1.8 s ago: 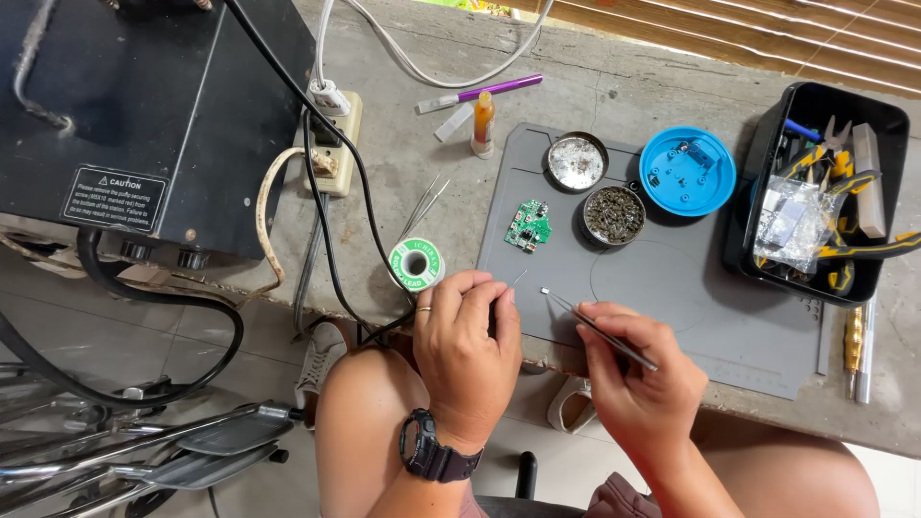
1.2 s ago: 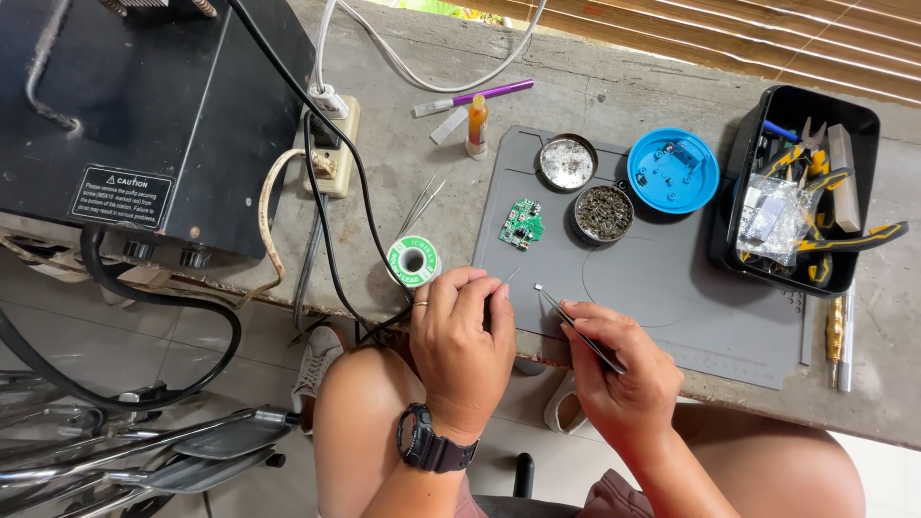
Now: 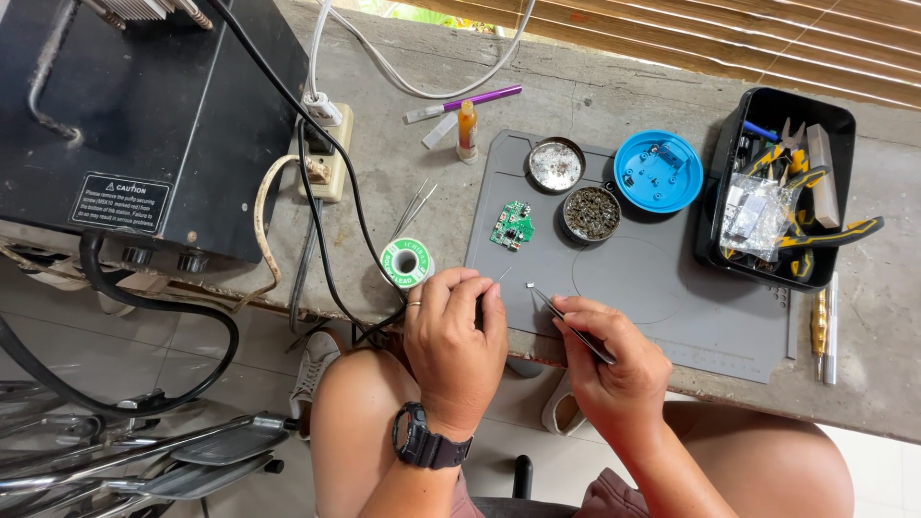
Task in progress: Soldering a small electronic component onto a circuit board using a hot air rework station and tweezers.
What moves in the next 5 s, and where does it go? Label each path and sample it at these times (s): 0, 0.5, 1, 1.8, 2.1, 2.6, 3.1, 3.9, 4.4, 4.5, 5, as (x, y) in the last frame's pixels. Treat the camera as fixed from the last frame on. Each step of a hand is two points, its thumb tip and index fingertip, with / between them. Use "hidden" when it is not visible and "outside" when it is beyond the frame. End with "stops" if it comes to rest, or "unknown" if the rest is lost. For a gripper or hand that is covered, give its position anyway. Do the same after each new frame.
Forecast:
small green circuit board: (511, 226) (511, 226) (511, 226) (511, 226) (510, 220) (517, 235) (536, 275) (549, 301) stops
dark reddish tweezers: (574, 328) (623, 296) (656, 286) (652, 283) (648, 282) (671, 283) (688, 290) (553, 217) (534, 219) (535, 220) (542, 217)
tiny silver electronic component: (530, 285) (549, 279) (578, 269) (575, 268) (574, 266) (594, 265) (609, 274) (537, 281) stops
left hand: (487, 285)/(487, 287) (496, 291)/(497, 291) (516, 273)/(498, 232) (466, 219)/(505, 177) (498, 234)/(484, 196) (522, 247)/(494, 229) (551, 285)/(514, 251) (505, 290)/(510, 268) (495, 276)/(496, 259) stops
right hand: (567, 321)/(569, 324) (597, 295)/(611, 294) (635, 284)/(652, 280) (630, 281)/(649, 273) (627, 281)/(645, 274) (651, 281)/(670, 275) (669, 288)/(687, 283) (546, 241)/(543, 229) (538, 244)/(527, 233) (538, 246)/(528, 234) (542, 244)/(525, 219)

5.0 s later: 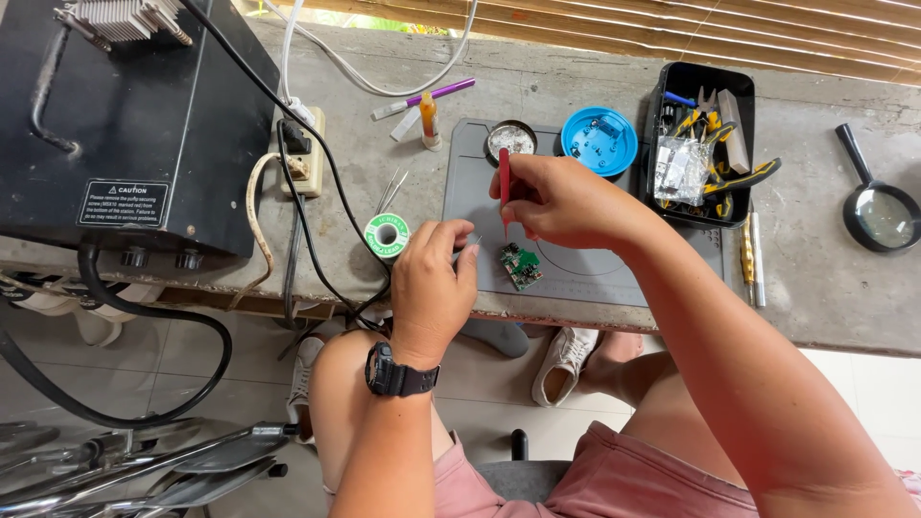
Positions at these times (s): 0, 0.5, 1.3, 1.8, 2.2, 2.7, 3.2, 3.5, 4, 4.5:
small green circuit board: (520, 265) (520, 265) (519, 264) (516, 263) (518, 264) (532, 258) stops
dark reddish tweezers: (505, 190) (570, 260) (562, 275) (561, 274) (568, 265) (604, 275) (591, 263) (583, 255) (565, 241) (554, 234)
amber flux syringe: (429, 121) (429, 121) (429, 121) (429, 121) (429, 121) (429, 121) (429, 121) (429, 121) (416, 103) (450, 207)
left hand: (471, 248)/(469, 233) (477, 247)/(479, 241) (495, 255)/(502, 255) (495, 255)/(497, 252) (490, 253)/(490, 247) (531, 273)/(528, 223) (544, 263)/(535, 225) (482, 215)/(475, 190) (434, 118)/(411, 107) (480, 204)/(465, 210)
right hand: (507, 213)/(491, 194) (549, 261)/(555, 251) (538, 267)/(545, 262) (537, 264)/(543, 262) (540, 262)/(552, 256) (586, 271)/(600, 264) (604, 262)/(611, 254) (601, 262)/(604, 254) (620, 260)/(620, 259) (595, 261)/(592, 257)

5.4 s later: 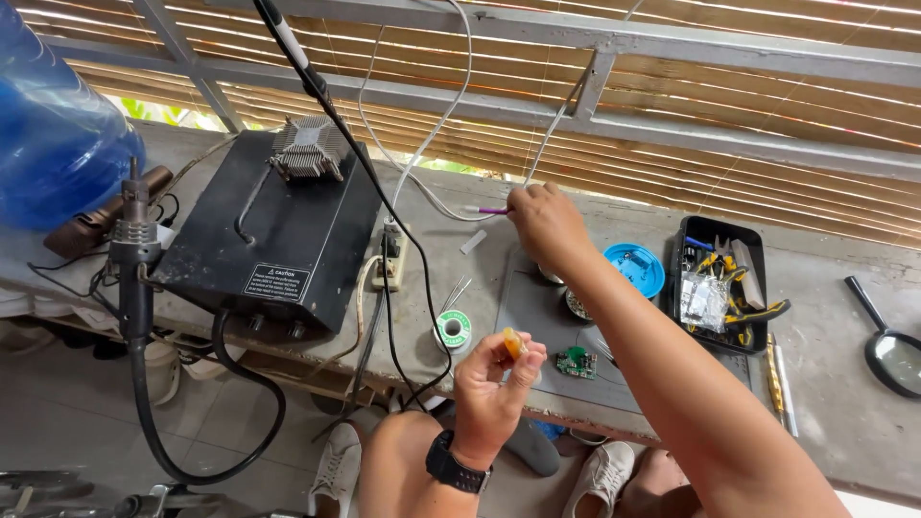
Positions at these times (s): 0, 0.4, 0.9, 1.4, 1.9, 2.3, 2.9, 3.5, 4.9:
amber flux syringe: (514, 345) (532, 364) (556, 400) (574, 407) (583, 412) (595, 417) (598, 408) (596, 407) (559, 395)
purple craft knife: (492, 210) (655, 389) (638, 453) (612, 466) hidden hidden hidden hidden hidden
left hand: (535, 357)/(530, 343) (506, 345)/(537, 346) (532, 371)/(562, 378) (564, 403)/(587, 382) (580, 419)/(605, 414) (598, 436)/(625, 435) (598, 426)/(626, 424) (599, 427)/(626, 429) (559, 411)/(589, 411)
right hand: (508, 215)/(515, 211) (684, 383)/(676, 374) (633, 466)/(593, 426) (607, 465)/(586, 453) (615, 463)/(600, 459) (622, 471)/(618, 492) (623, 462)/(609, 439) (620, 461)/(608, 453) (589, 445)/(580, 451)

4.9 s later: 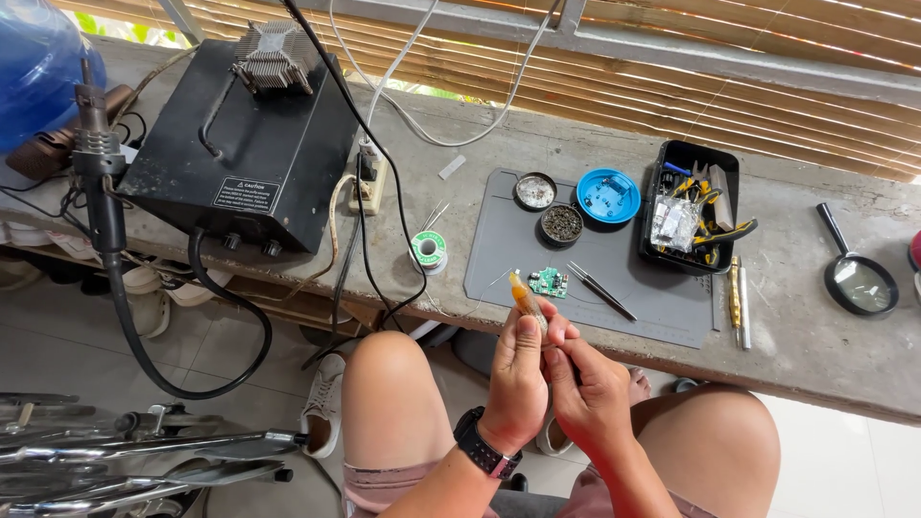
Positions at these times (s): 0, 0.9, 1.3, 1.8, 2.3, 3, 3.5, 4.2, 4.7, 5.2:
silver tweezers: (435, 214) (435, 214) (435, 214) (435, 214) (492, 239) (585, 280) (566, 308) stops
amber flux syringe: (527, 302) (458, 276) (464, 278) (467, 286) (429, 284) (512, 307) (518, 305) (524, 308) stops
purple craft knife: hidden (440, 182) (440, 236) stops
left hand: (527, 318)/(556, 318) (456, 297)/(480, 290) (462, 297)/(481, 293) (467, 307)/(484, 298) (431, 306)/(453, 296) (510, 323)/(510, 304) (518, 313)/(519, 295) (524, 316)/(527, 299) stops
right hand: (556, 352)/(547, 358) (456, 190)/(455, 190) (547, 220)/(542, 222) (535, 259)/(528, 255) (416, 225)/(418, 224) (595, 295)/(605, 295) (581, 312)/(576, 304) stops

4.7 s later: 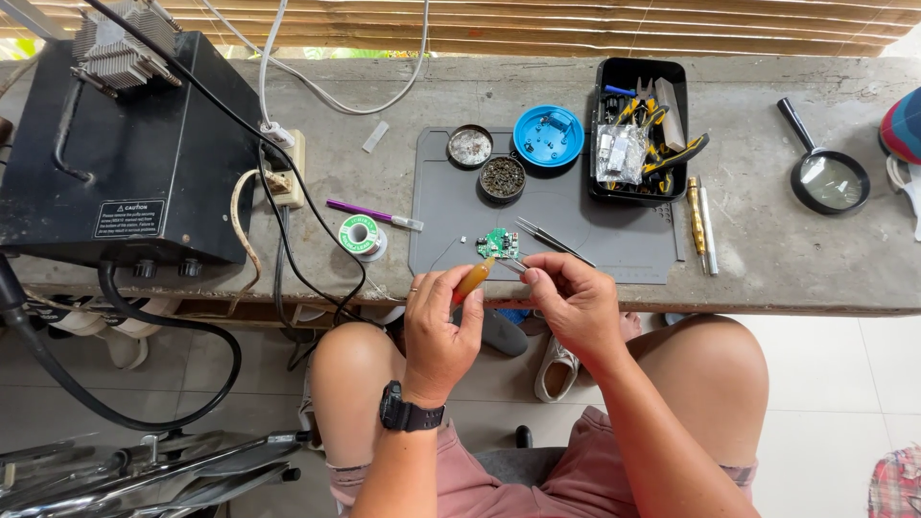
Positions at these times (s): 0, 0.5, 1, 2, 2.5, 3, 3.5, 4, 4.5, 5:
silver tweezers: (518, 266) (518, 266) (528, 256) (504, 256) (508, 255) (505, 254) stops
amber flux syringe: (472, 278) (473, 278) (480, 286) (507, 317) stops
left hand: (474, 288)/(475, 269) (476, 288)/(475, 269) (480, 292)/(481, 275) (500, 330)/(500, 312) stops
right hand: (534, 272)/(528, 265) (534, 269)/(527, 262) (545, 261)/(539, 252) (517, 257)/(508, 252) stops

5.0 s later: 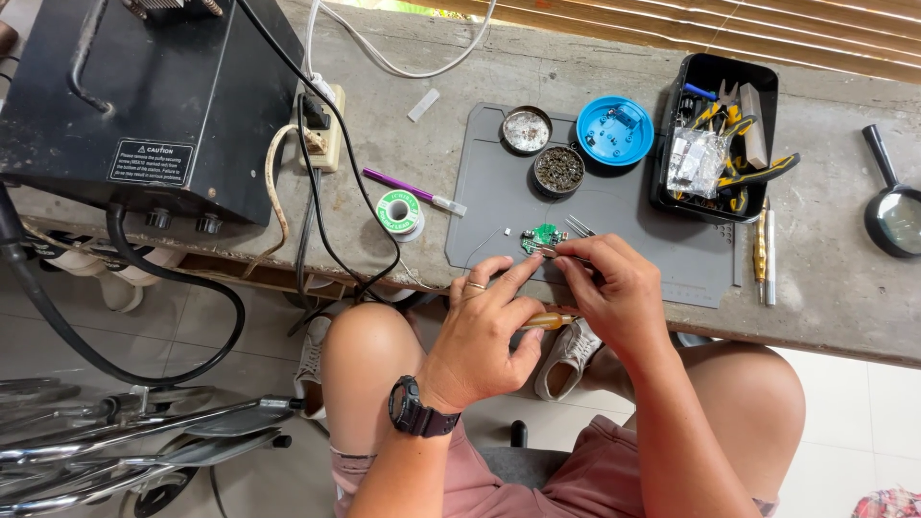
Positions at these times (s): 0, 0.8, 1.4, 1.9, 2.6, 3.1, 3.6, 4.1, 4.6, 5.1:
silver tweezers: (547, 252) (549, 253) (549, 253) (586, 239) (548, 207) (572, 260) (556, 267) (554, 268) (561, 272) (541, 278)
amber flux syringe: (547, 321) (547, 320) (533, 316) (481, 239) (506, 252) (501, 272) (508, 272) (507, 273) (494, 264) (531, 228)
left hand: (537, 336)/(537, 317) (536, 337)/(536, 317) (525, 326)/(531, 313) (485, 251)/(484, 239) (506, 264)/(509, 256) (501, 281)/(502, 258) (507, 282)/(508, 262) (507, 282)/(508, 264) (495, 276)/(493, 256) (528, 239)/(531, 227)
right hand: (564, 257)/(556, 250) (565, 256)/(556, 249) (568, 257)/(559, 250) (612, 252)/(597, 243) (569, 236)/(563, 221) (584, 275)/(585, 258) (567, 282)/(568, 266) (565, 283)/(565, 267) (573, 283)/(574, 268) (556, 295)/(554, 285)

